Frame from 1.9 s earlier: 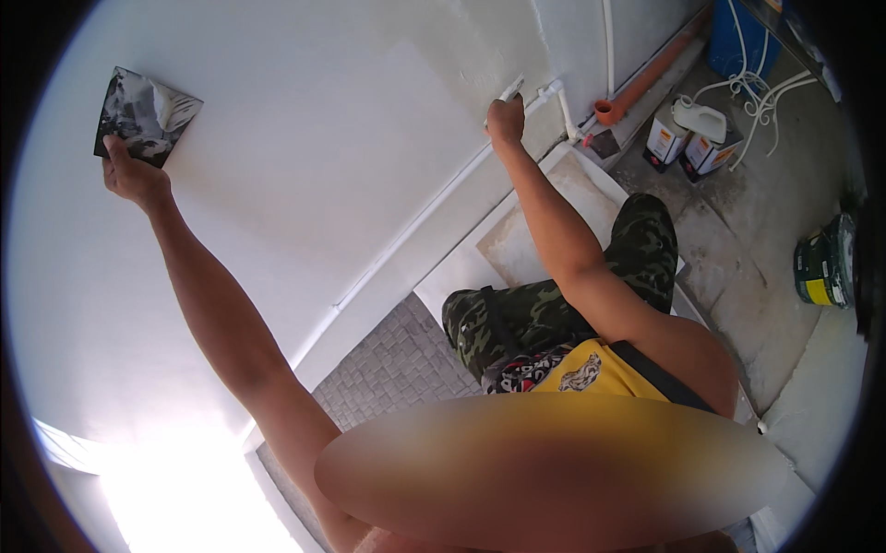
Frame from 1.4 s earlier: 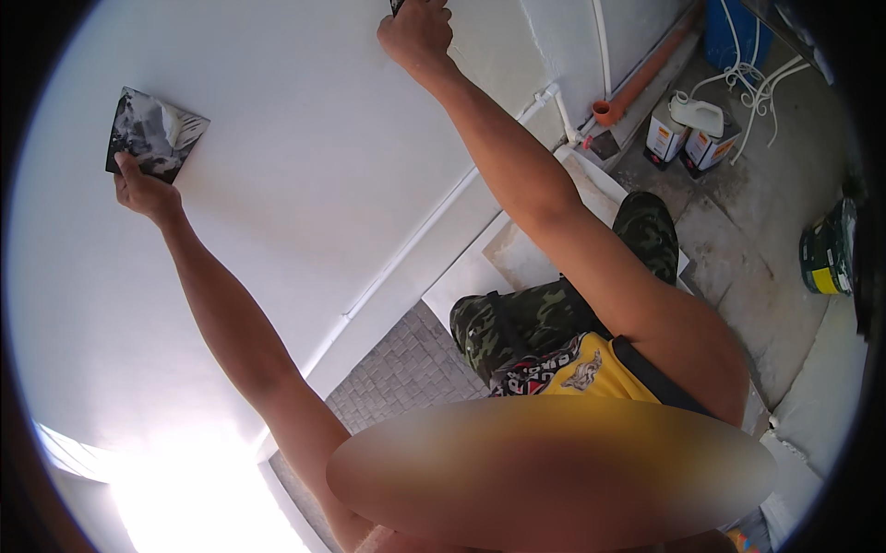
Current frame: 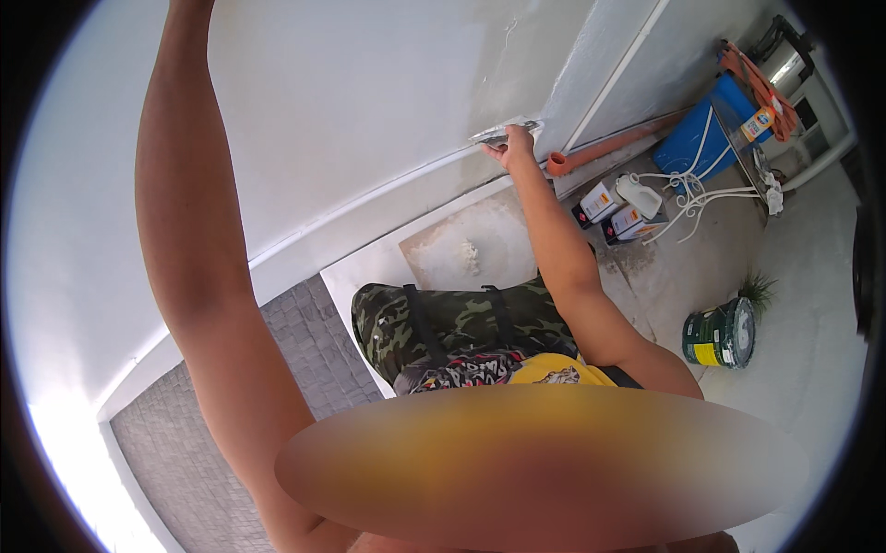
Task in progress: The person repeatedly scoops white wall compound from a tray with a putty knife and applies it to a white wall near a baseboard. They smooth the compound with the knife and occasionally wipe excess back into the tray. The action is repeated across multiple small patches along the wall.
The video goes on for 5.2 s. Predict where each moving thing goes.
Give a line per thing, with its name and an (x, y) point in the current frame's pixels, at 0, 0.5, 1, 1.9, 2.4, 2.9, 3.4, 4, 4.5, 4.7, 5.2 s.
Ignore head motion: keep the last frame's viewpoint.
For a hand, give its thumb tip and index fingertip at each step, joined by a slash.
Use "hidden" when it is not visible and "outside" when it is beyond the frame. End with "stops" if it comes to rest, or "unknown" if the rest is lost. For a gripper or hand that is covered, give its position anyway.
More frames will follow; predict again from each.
putty-smeared metal putty knife: (504, 135) (522, 19) (508, 125) (523, 78) (508, 42) (539, 34) (568, 46) (572, 46) (523, 43) (575, 44) (562, 72)
right hand: (505, 123)/(505, 120) outside (506, 112)/(509, 108) (498, 87)/(518, 80) (517, 71)/(516, 53) (519, 47)/(537, 36) (546, 51)/(559, 43) (549, 50)/(562, 40) (515, 64)/(527, 42) (557, 55)/(570, 43) (546, 84)/(556, 69)

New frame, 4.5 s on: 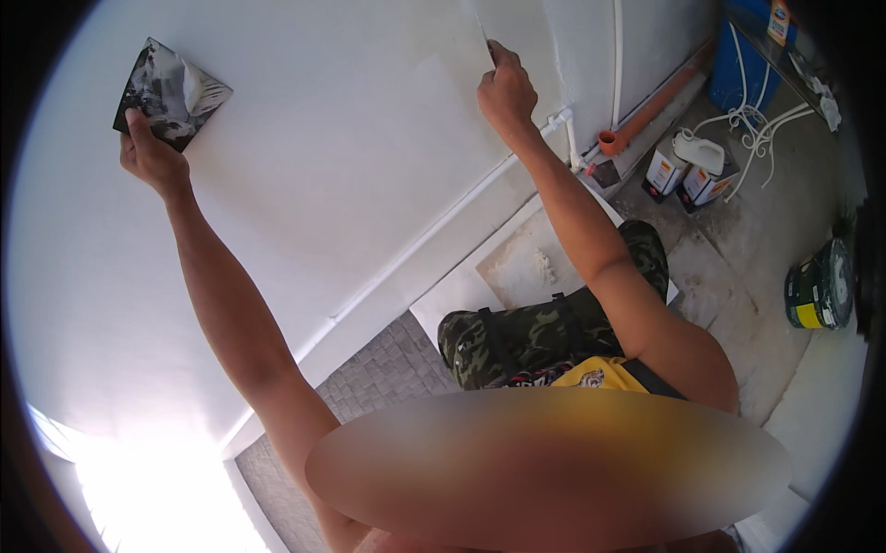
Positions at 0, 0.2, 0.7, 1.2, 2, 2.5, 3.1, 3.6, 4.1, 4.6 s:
wide dark metal scraper plate with putty: (170, 93) (170, 93) (184, 138) (264, 153) (447, 205) (241, 106) (228, 96) (221, 96) stops
putty-smeared metal putty knife: (490, 47) (548, 19) (552, 54) (478, 139) (514, 229) (563, 66) (563, 51) (513, 83) (453, 120) (502, 72)
left hand: (129, 111)/(149, 107) (129, 113)/(148, 105) (133, 112)/(144, 109) (152, 132)/(172, 112) (417, 185)/(425, 176) (190, 89)/(203, 83) (184, 91)/(202, 88) (177, 95)/(194, 91) stops
right hand: (493, 72)/(494, 44) (536, 39)/(543, 20) (542, 74)/(546, 52) (481, 145)/(480, 136) (557, 222)/(508, 229) (560, 73)/(561, 64) (551, 62)/(550, 48) (511, 102)/(518, 79) (463, 142)/(469, 112) (499, 96)/(511, 69)

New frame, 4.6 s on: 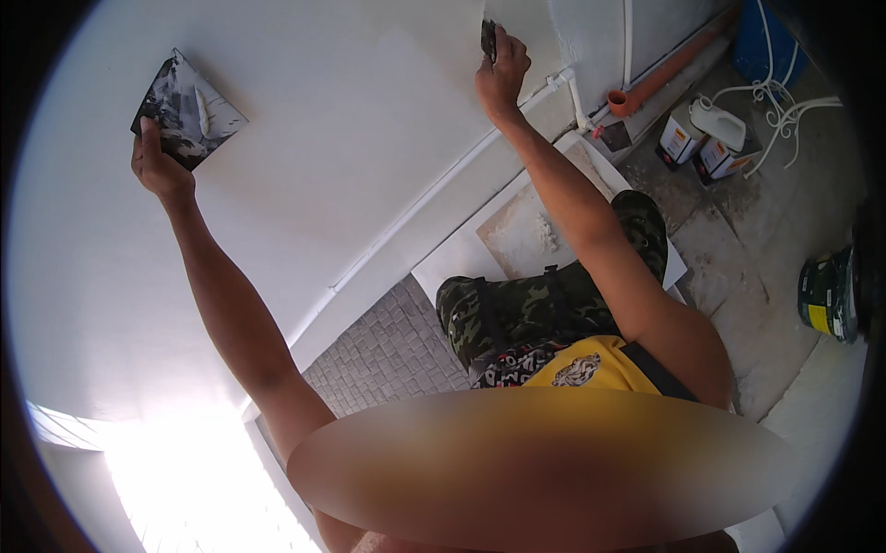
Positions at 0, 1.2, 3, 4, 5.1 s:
wide dark metal scraper plate with putty: (187, 111) (185, 111) (185, 110) (409, 165) (183, 108)
putty-smeared metal putty knife: (489, 36) (552, 43) (562, 55) (515, 207) (580, 74)
left hand: (143, 122)/(161, 114) (141, 127)/(156, 116) (143, 127)/(157, 115) (354, 155)/(374, 144) (148, 118)/(162, 106)
right hand: (488, 61)/(498, 32) (539, 59)/(549, 40) (557, 73)/(558, 53) (519, 240)/(506, 203) (572, 83)/(573, 78)

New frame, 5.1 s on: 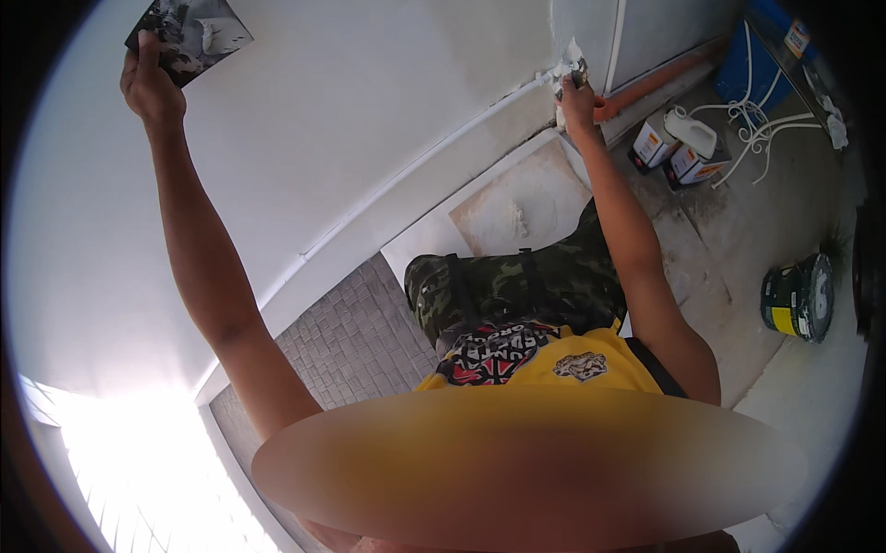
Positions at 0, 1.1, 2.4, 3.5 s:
wide dark metal scraper plate with putty: (188, 33) (147, 19) (144, 25) (151, 19)
putty-smeared metal putty knife: (570, 71) (532, 55) (517, 55) (532, 18)
right hand: (562, 77)/(562, 73) (523, 74)/(529, 55) (509, 77)/(525, 55) (520, 39)/(537, 14)

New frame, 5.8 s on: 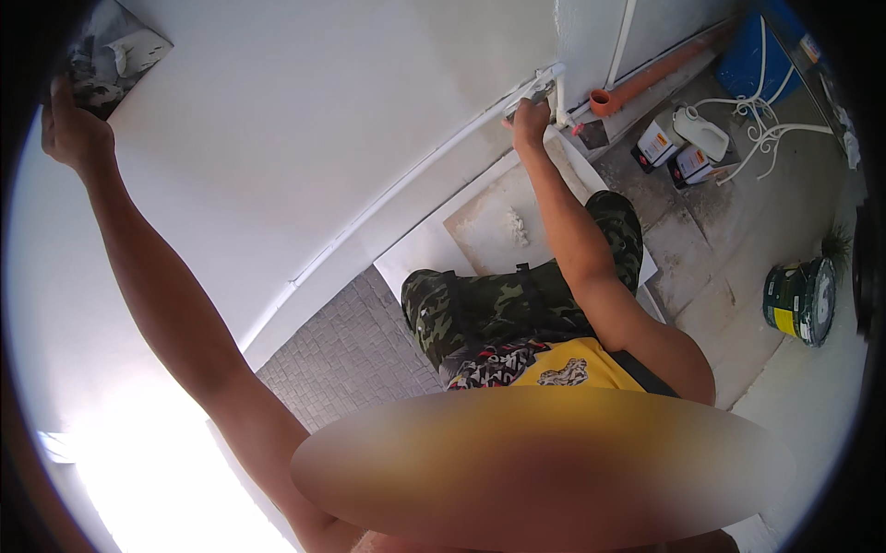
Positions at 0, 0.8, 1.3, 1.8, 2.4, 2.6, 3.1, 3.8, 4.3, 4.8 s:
wide dark metal scraper plate with putty: (111, 58) (101, 61) (101, 59) (177, 82) (409, 293) (446, 318) (438, 313) (443, 311) (377, 257) (103, 152)
putty-smeared metal putty knife: (532, 93) (481, 18) (513, 28) (514, 138) (536, 66) outside (534, 70) (455, 43) (497, 161) (496, 70)
right hand: (519, 100)/(523, 91) (479, 56)/(500, 23) (489, 50)/(516, 33) (520, 152)/(507, 130) (531, 86)/(536, 67) (533, 4)/outside (517, 84)/(523, 69) (451, 73)/(469, 52) (495, 171)/(497, 160) (484, 90)/(503, 72)

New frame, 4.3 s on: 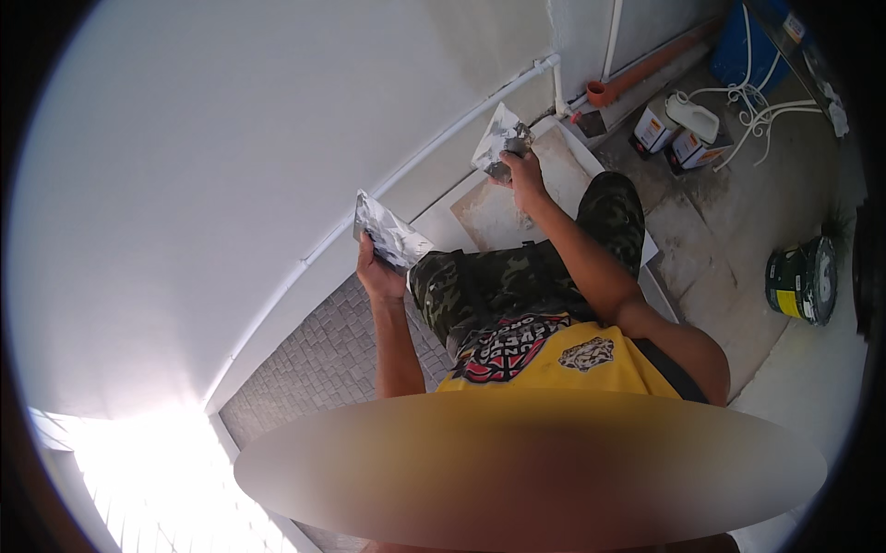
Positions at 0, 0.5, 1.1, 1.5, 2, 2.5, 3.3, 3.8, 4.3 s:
wide dark metal scraper plate with putty: (388, 232) (125, 116) (196, 101) (122, 53) (109, 72) (113, 68) (110, 73) (207, 81) (487, 213)
putty-smeared metal putty knife: (501, 142) (497, 60) (516, 147) (564, 46) (483, 73) (534, 19) (496, 55) (508, 229) (561, 192)
left hand: (358, 236)/(369, 216) (90, 138)/(99, 116) (146, 119)/(159, 88) (82, 78)/(94, 65) (76, 91)/(87, 75) (77, 88)/(88, 72) (74, 92)/(85, 79) (159, 123)/(174, 81) (468, 220)/(477, 216)
right hand: (500, 152)/(501, 143) (487, 79)/(505, 62) (517, 147)/(516, 138) (556, 54)/(565, 43) (489, 94)/(496, 71) (523, 36)/(538, 23) (487, 70)/(507, 53) (520, 215)/(508, 211) (579, 193)/(560, 178)

